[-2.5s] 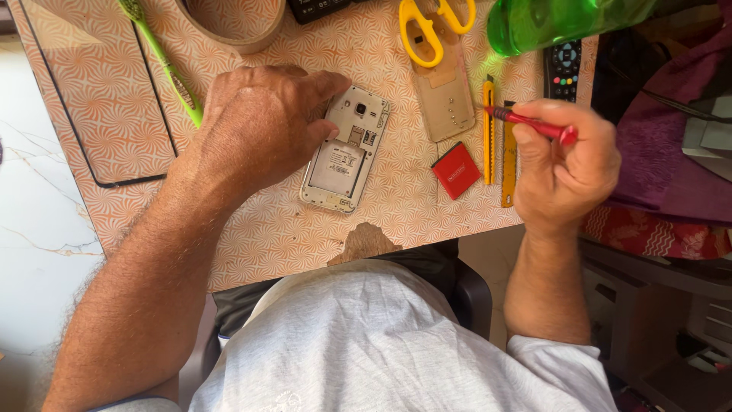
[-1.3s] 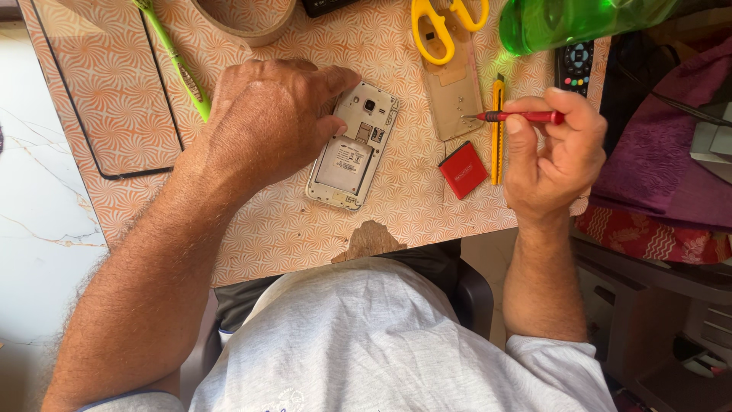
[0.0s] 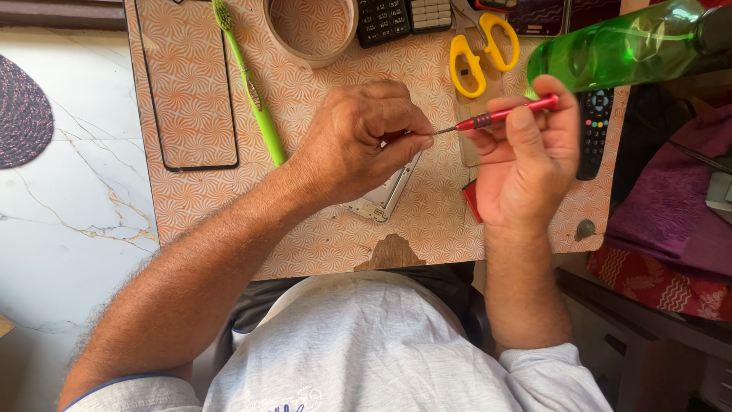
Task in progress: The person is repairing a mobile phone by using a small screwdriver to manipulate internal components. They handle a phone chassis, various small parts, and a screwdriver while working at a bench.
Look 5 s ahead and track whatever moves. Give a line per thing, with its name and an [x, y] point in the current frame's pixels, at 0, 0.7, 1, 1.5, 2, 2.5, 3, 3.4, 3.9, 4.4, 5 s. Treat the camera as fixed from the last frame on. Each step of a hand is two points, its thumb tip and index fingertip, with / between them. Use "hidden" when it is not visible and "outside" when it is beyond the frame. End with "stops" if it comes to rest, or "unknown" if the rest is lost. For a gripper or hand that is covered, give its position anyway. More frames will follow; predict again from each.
red precision screwdriver: [501, 116] [504, 136] [505, 141] [499, 139] [483, 127] [462, 135] [413, 128] [414, 126] [474, 112] [468, 115] [489, 115]
left hand: [427, 143]/[423, 136] [419, 143]/[396, 140] [416, 143]/[396, 141] [414, 142]/[396, 141] [383, 152]/[372, 124] [390, 122]/[378, 119] [377, 71]/[351, 89] [364, 73]/[355, 81] [374, 134]/[380, 113] [382, 134]/[383, 130] [397, 128]/[387, 119]
right hand: [525, 110]/[543, 81] [517, 136]/[562, 119] [519, 143]/[568, 122] [507, 143]/[558, 123] [490, 130]/[535, 108] [465, 137]/[505, 110] [405, 137]/[437, 104] [409, 131]/[439, 101] [478, 111]/[523, 87] [475, 117]/[519, 84] [498, 117]/[547, 90]

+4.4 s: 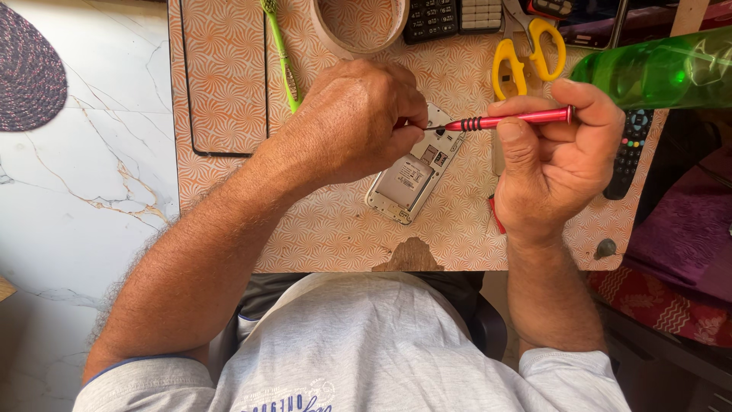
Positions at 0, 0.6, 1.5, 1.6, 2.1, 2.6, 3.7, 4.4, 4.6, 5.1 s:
red precision screwdriver: [503, 120] [527, 122] [517, 114] [516, 114] [492, 123] [480, 122] [472, 109] [457, 110] [457, 111] [467, 110]
left hand: [411, 131]/[412, 128] [429, 127]/[421, 117] [427, 126]/[422, 106] [423, 128]/[422, 99] [412, 152]/[392, 134] [413, 149]/[391, 134] stops
right hand: [512, 123]/[560, 94] [537, 125]/[590, 102] [525, 114]/[575, 98] [526, 113]/[576, 97] [489, 126]/[526, 109] [471, 124]/[508, 109] [470, 108]/[501, 84] [472, 109]/[482, 85] [461, 113]/[478, 82] [474, 103]/[479, 77]

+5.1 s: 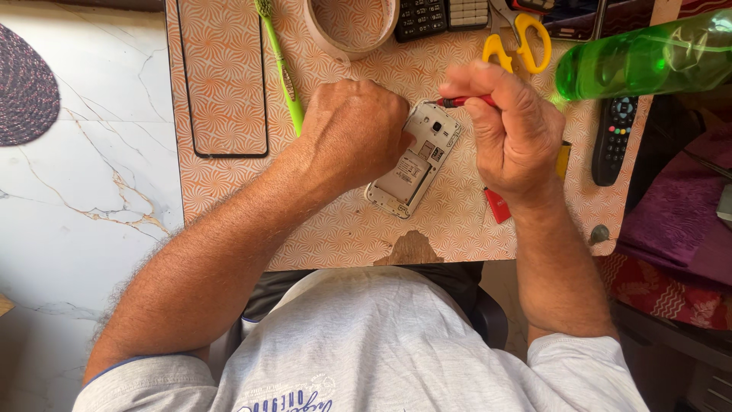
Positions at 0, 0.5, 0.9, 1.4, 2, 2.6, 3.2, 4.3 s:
red precision screwdriver: [463, 102] [458, 113] [466, 114] [470, 117] [464, 111] [449, 108] [454, 106] [464, 99]
left hand: [408, 141]/[385, 128] [409, 143]/[389, 127] [410, 146]/[391, 123] [409, 141]/[386, 123] [395, 149]/[379, 138] [380, 150]/[375, 139] [391, 143]/[379, 118] [402, 146]/[373, 112]
right hand: [470, 95]/[474, 70] [449, 120]/[469, 90] [470, 113]/[487, 79] [464, 119]/[486, 78] [447, 116]/[473, 77] [451, 107]/[462, 86] [460, 106]/[468, 75] [469, 99]/[483, 62]

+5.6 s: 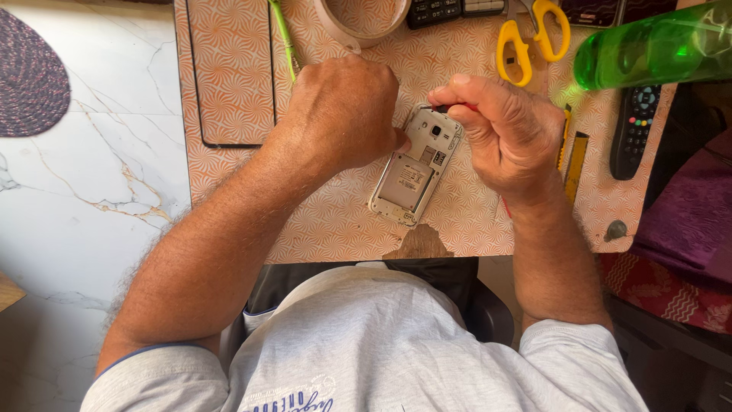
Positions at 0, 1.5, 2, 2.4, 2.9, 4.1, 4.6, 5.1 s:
red precision screwdriver: [451, 108] [436, 106] [477, 89] [608, 137] [577, 136] [531, 130] [552, 144] [553, 142]
left hand: [400, 149]/[372, 111] [400, 143]/[367, 116] [399, 145]/[368, 115] [396, 140]/[370, 110] [398, 105]/[389, 100] [442, 138]/[437, 134] [458, 149]/[443, 134] [460, 148]/[442, 134]
right hand: [446, 107]/[456, 80] [436, 110]/[449, 84] [444, 90]/[482, 43] [603, 126]/[655, 109] [568, 126]/[613, 109] [523, 123]/[583, 90] [545, 142]/[635, 112] [546, 139]/[635, 109]

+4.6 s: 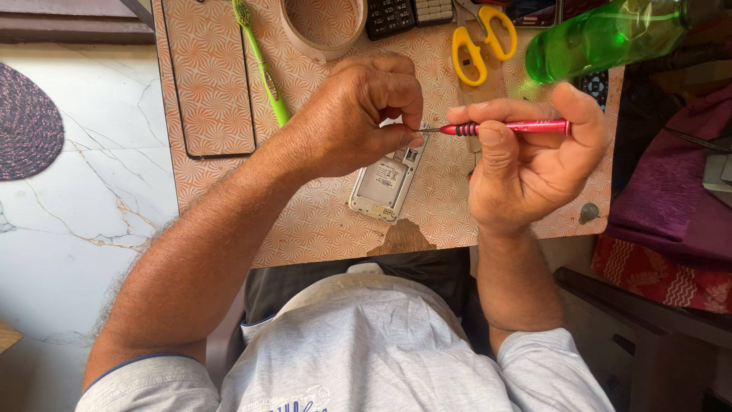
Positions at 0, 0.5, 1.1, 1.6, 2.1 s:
red precision screwdriver: [499, 127] [499, 125] [494, 128] [491, 125] [461, 147]
left hand: [421, 143]/[404, 130] [422, 142]/[403, 129] [417, 136]/[398, 123] [401, 128]/[396, 116] [372, 120]/[374, 104]
right hand: [493, 126]/[564, 89] [494, 123]/[564, 87] [487, 130]/[553, 97] [486, 123]/[549, 90] [450, 145]/[498, 119]

